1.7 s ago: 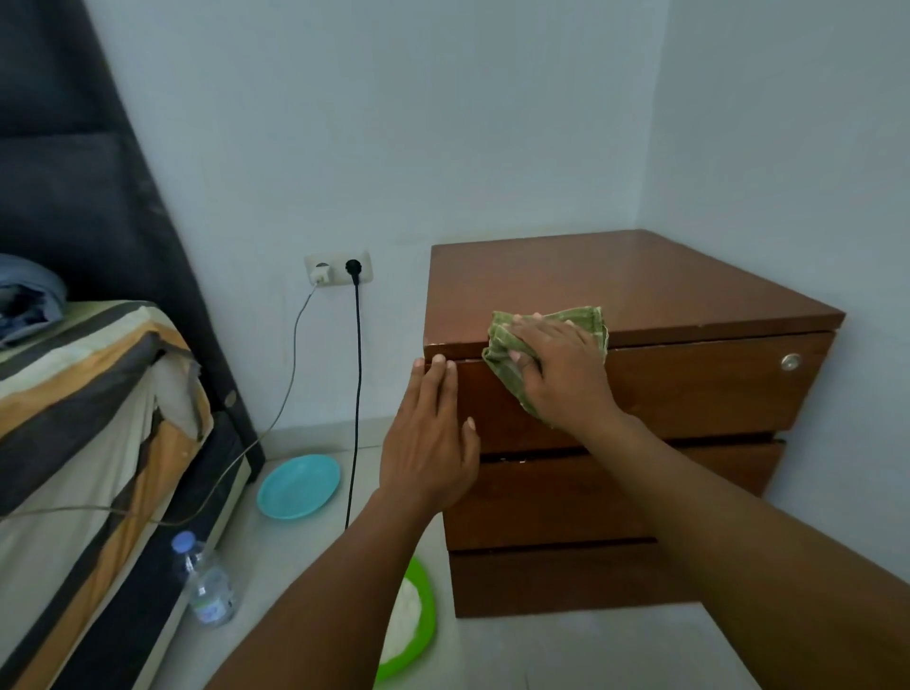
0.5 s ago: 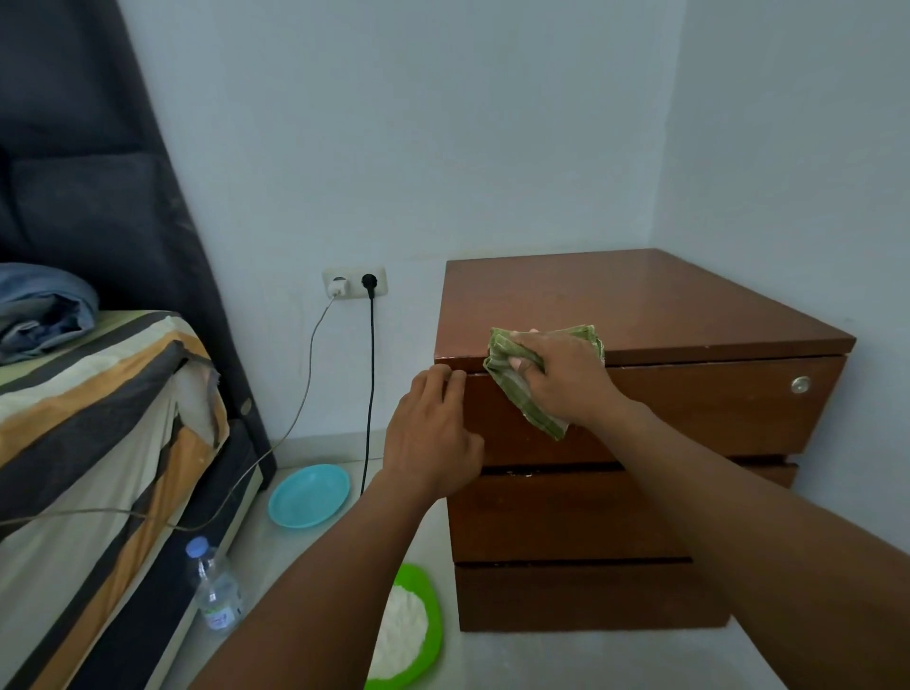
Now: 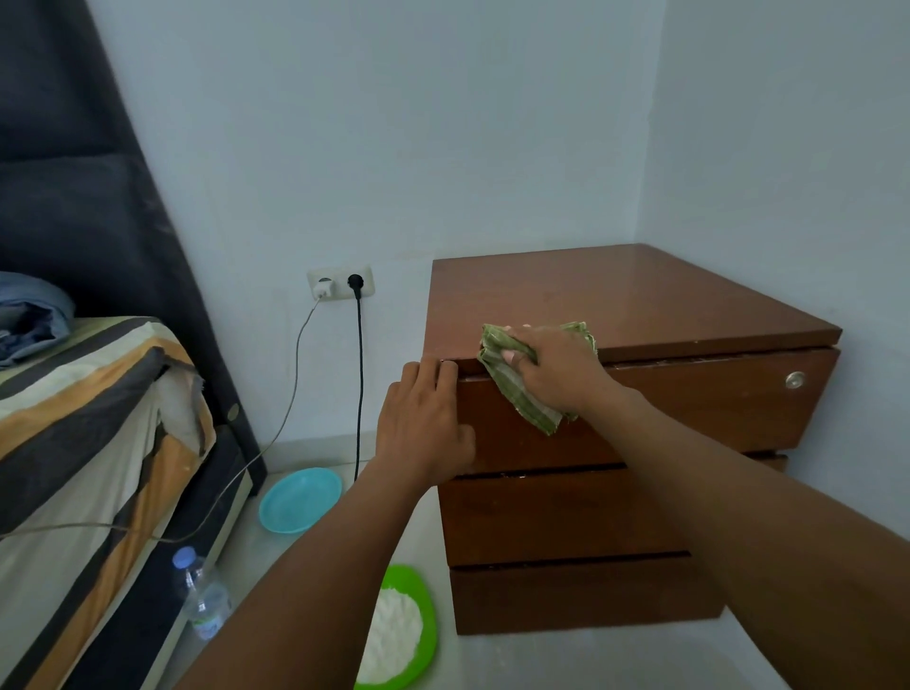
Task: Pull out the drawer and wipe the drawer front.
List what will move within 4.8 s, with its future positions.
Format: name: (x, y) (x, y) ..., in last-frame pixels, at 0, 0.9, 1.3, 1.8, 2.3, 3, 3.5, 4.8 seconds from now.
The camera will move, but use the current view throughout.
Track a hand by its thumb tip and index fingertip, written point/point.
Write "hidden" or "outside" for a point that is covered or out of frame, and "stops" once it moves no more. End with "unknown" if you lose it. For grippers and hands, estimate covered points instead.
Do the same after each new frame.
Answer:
green striped cloth: (532, 364) (530, 364) (533, 366) (545, 380) (491, 378) (486, 381) (498, 385) (717, 386)
wooden drawer with silver lock: (637, 408) (635, 411) (639, 413) (653, 425) stops
left hand: (467, 421)/(455, 377) (470, 419)/(447, 368) (477, 405)/(448, 367) (480, 402)/(452, 361) (432, 416)/(409, 372) (436, 421)/(423, 384) (447, 411)/(439, 377) (664, 403)/(643, 367)
right hand: (508, 351)/(505, 337) (508, 353)/(504, 330) (511, 355)/(508, 331) (525, 374)/(518, 347) (479, 368)/(462, 345) (474, 388)/(457, 366) (470, 393)/(461, 362) (690, 376)/(673, 365)

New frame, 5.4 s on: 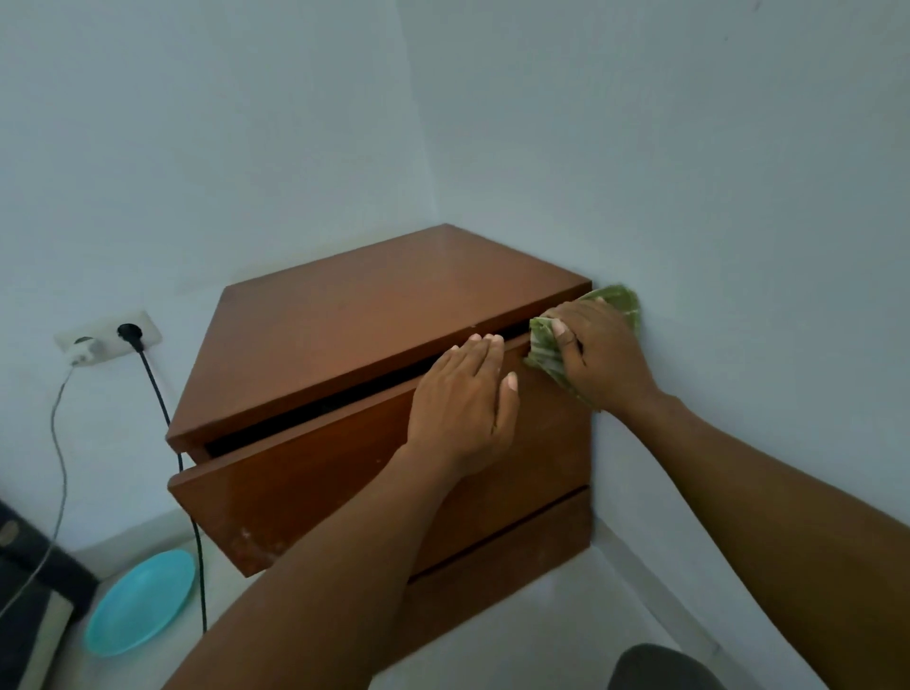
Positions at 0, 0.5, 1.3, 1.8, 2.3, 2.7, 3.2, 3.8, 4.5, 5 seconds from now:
green striped cloth: (577, 330) (573, 325) (471, 363) (523, 346) (564, 317) (562, 311) (553, 311) (404, 420) (366, 412) (418, 381)
wooden drawer with silver lock: (434, 444) (434, 444) (434, 444) (434, 444) (434, 444) (434, 444) (434, 444) (434, 444) (407, 391) (414, 394)
left hand: (511, 374)/(495, 338) (506, 373)/(493, 333) (380, 415)/(363, 359) (416, 403)/(397, 347) (448, 404)/(426, 347) (445, 400)/(423, 338) (441, 399)/(417, 336) (294, 452)/(307, 383) (272, 434)/(312, 380) (298, 425)/(324, 369)
right hand: (561, 319)/(549, 318) (606, 277)/(586, 302) (441, 366)/(444, 353) (496, 349)/(497, 336) (540, 315)/(538, 312) (537, 308)/(535, 307) (534, 299)/(531, 304) (436, 403)/(440, 385) (334, 429)/(371, 391) (384, 394)/(425, 367)

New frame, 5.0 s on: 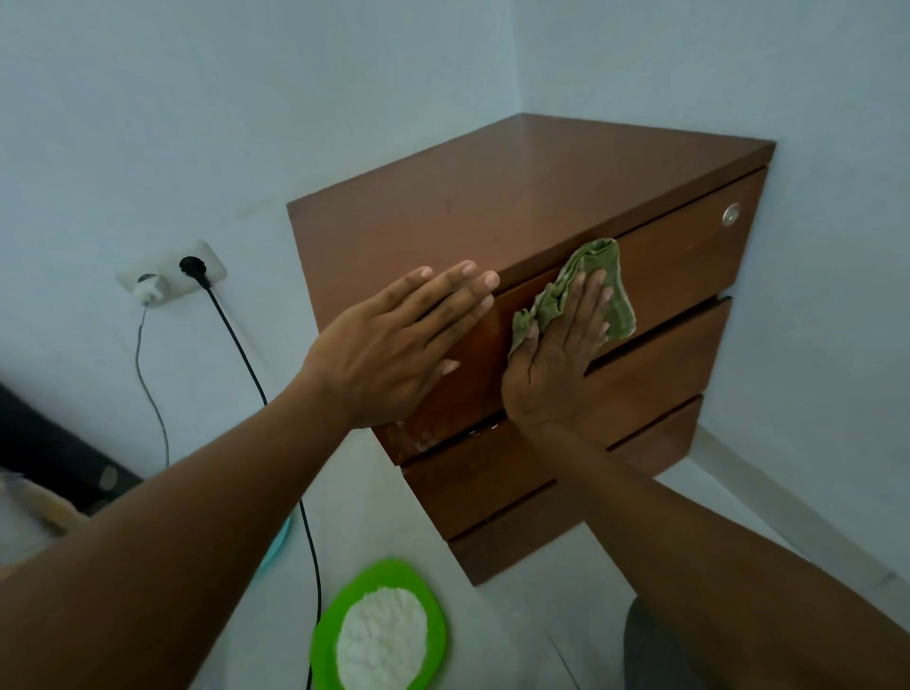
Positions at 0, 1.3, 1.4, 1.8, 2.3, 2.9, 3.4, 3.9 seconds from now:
green striped cloth: (580, 299) (497, 387) (453, 403) (471, 391) (582, 330) (709, 278) (668, 279) (628, 260)
left hand: (462, 357)/(488, 285) (439, 356)/(470, 291) (431, 364)/(456, 296) (435, 359)/(463, 295) (513, 340)/(550, 273) (562, 335)/(601, 270) (534, 321)/(550, 246) (515, 337)/(541, 267)
right hand: (541, 316)/(583, 281) (478, 400)/(491, 356) (423, 422)/(445, 366) (427, 407)/(463, 356) (551, 332)/(590, 299) (704, 268)/(735, 252) (664, 287)/(689, 245) (597, 263)/(630, 218)

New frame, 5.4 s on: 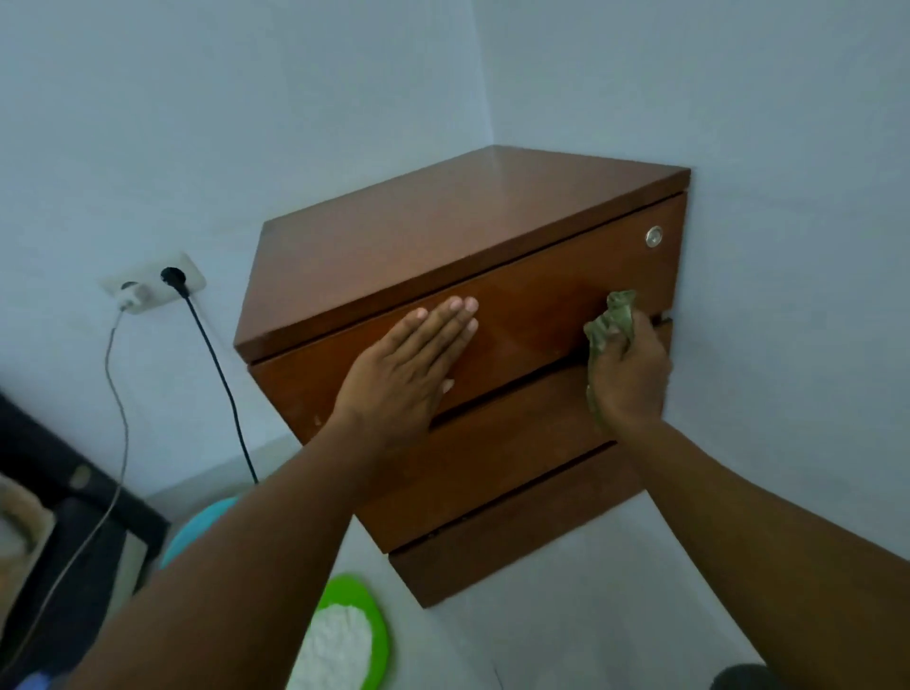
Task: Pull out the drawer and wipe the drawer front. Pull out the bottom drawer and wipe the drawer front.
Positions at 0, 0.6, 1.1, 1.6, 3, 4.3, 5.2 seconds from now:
green striped cloth: (609, 334) (479, 437) (426, 410) (438, 417) (430, 440) (425, 507) (530, 449)
plain wooden drawer: (505, 444) (505, 444) (505, 444) (511, 441) (555, 472) (560, 480) (560, 480)
left hand: (459, 375)/(467, 311) (374, 531)/(349, 466) (390, 502)/(367, 439) (398, 504)/(372, 439) (407, 495)/(363, 442) (378, 547)/(350, 479) (476, 476)/(456, 435)
right hand: (625, 331)/(621, 308) (482, 430)/(469, 404) (437, 409)/(423, 373) (452, 417)/(439, 379) (441, 438)/(428, 397) (389, 513)/(385, 485) (504, 455)/(488, 430)

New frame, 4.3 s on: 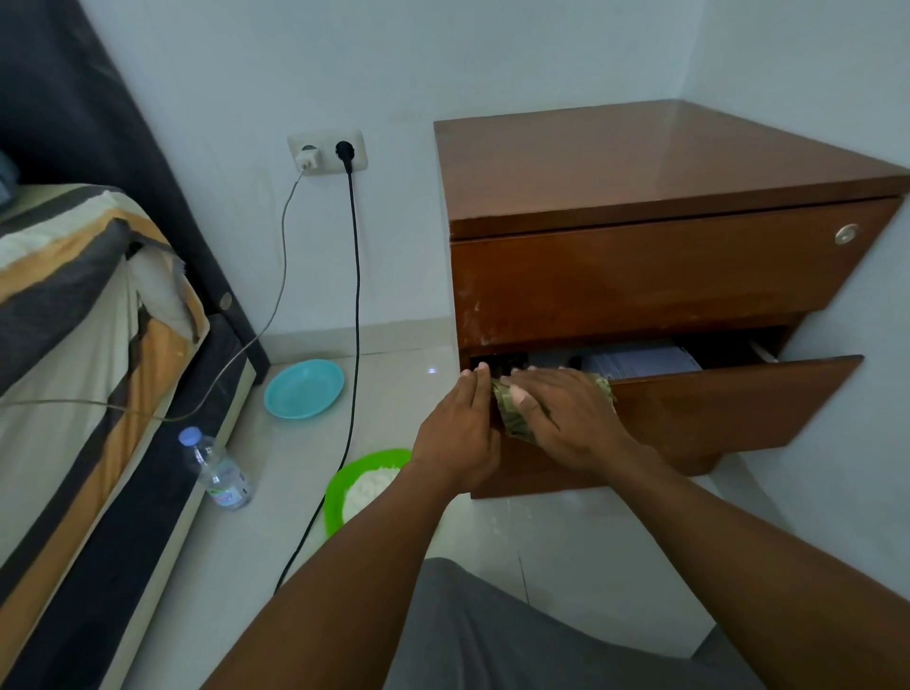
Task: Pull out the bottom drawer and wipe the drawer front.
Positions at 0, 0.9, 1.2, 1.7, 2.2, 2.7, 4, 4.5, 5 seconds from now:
green striped cloth: (543, 401) (642, 388) (718, 377) (811, 363) (828, 373) (707, 377) (550, 393) (565, 393) (673, 386)
plain wooden drawer: (657, 415) (657, 415) (657, 415) (657, 415) (657, 415) (658, 431) (612, 378) stops
left hand: (496, 418)/(481, 361) (592, 392)/(577, 357) (673, 386)/(654, 351) (727, 402)/(707, 347) (694, 430)/(708, 372) (606, 449)/(633, 390) (485, 407)/(514, 372) (509, 406)/(530, 367) (597, 415)/(628, 378)
right hand: (518, 394)/(509, 376) (620, 385)/(605, 363) (702, 374)/(688, 361) (797, 360)/(778, 360) (807, 359)/(790, 374) (720, 374)/(705, 376) (542, 394)/(570, 382) (543, 396)/(581, 383) (656, 388)/(693, 381)

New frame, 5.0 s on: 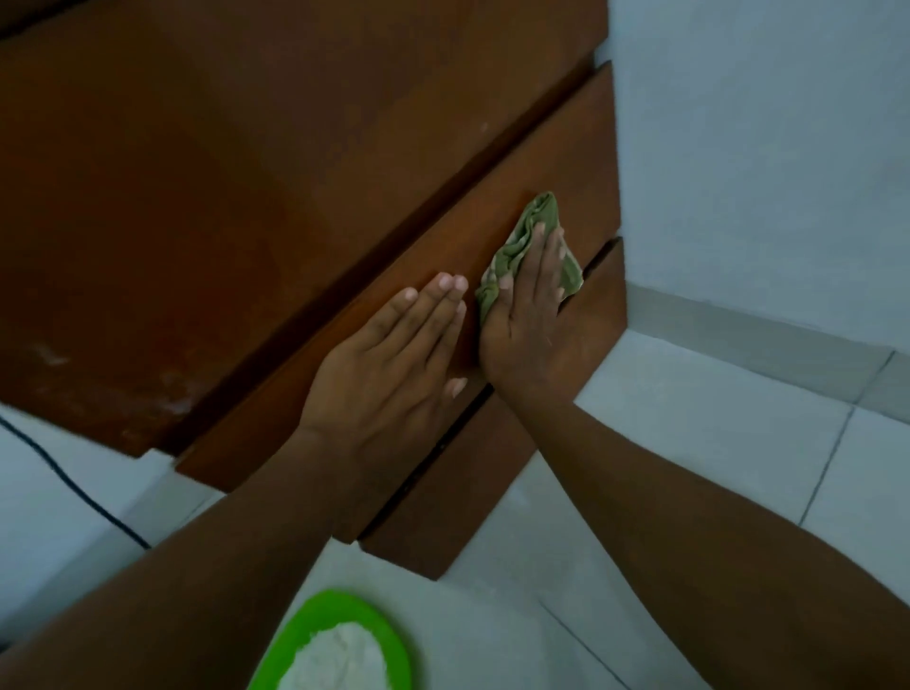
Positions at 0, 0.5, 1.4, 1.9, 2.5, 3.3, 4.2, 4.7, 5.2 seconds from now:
green striped cloth: (530, 256) (579, 238) (498, 314) (597, 245) (443, 316) (260, 384) (390, 443) (452, 395) (546, 320)
left hand: (468, 369)/(466, 283) (489, 360)/(474, 284) (432, 404)/(421, 327) (504, 358)/(494, 286) (308, 482)/(279, 377) (99, 481)/(43, 352) (296, 520)/(274, 422) (379, 496)/(354, 413) (445, 482)/(426, 413)
right hand: (514, 273)/(546, 233) (572, 256)/(595, 228) (470, 343)/(502, 301) (585, 249)/(611, 230) (446, 328)/(460, 290) (208, 453)/(188, 371) (351, 485)/(375, 419) (418, 423)/(455, 375) (547, 330)/(559, 304)

